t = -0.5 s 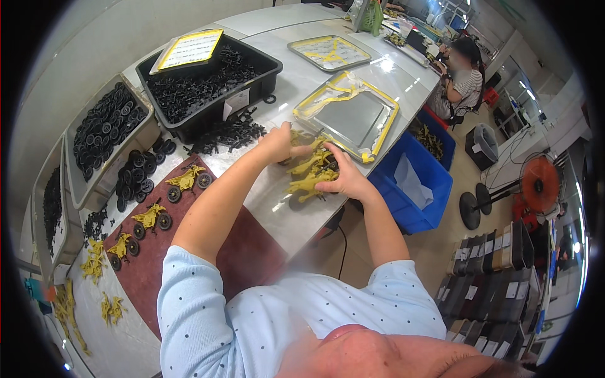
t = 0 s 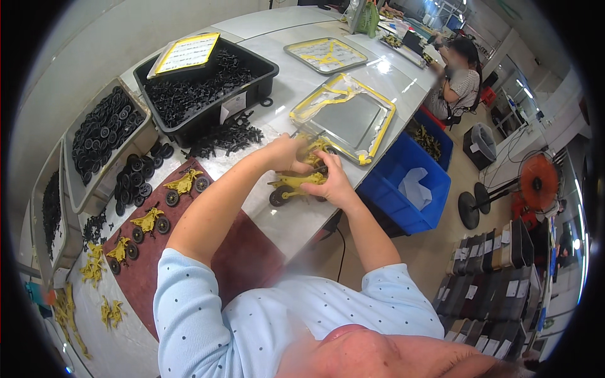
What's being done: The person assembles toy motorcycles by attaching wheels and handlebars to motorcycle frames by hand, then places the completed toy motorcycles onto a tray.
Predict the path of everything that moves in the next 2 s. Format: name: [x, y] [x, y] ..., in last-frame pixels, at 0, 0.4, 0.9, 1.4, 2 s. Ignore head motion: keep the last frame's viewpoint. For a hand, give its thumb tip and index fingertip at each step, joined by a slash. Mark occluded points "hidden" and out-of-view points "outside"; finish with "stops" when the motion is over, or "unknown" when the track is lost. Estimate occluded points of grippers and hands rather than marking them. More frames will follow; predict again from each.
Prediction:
bunch of yellow toy motorcycles: [304, 172] [326, 121] [346, 117] [339, 110] [333, 113]
left hand: [310, 174]/[305, 151] [336, 120]/[336, 106] [349, 104]/[343, 96] [329, 152]/[324, 129] [314, 146]/[313, 134]
right hand: [303, 189]/[314, 151] [325, 133]/[345, 109] [335, 117]/[353, 110] [334, 107]/[355, 107] [325, 135]/[332, 113]

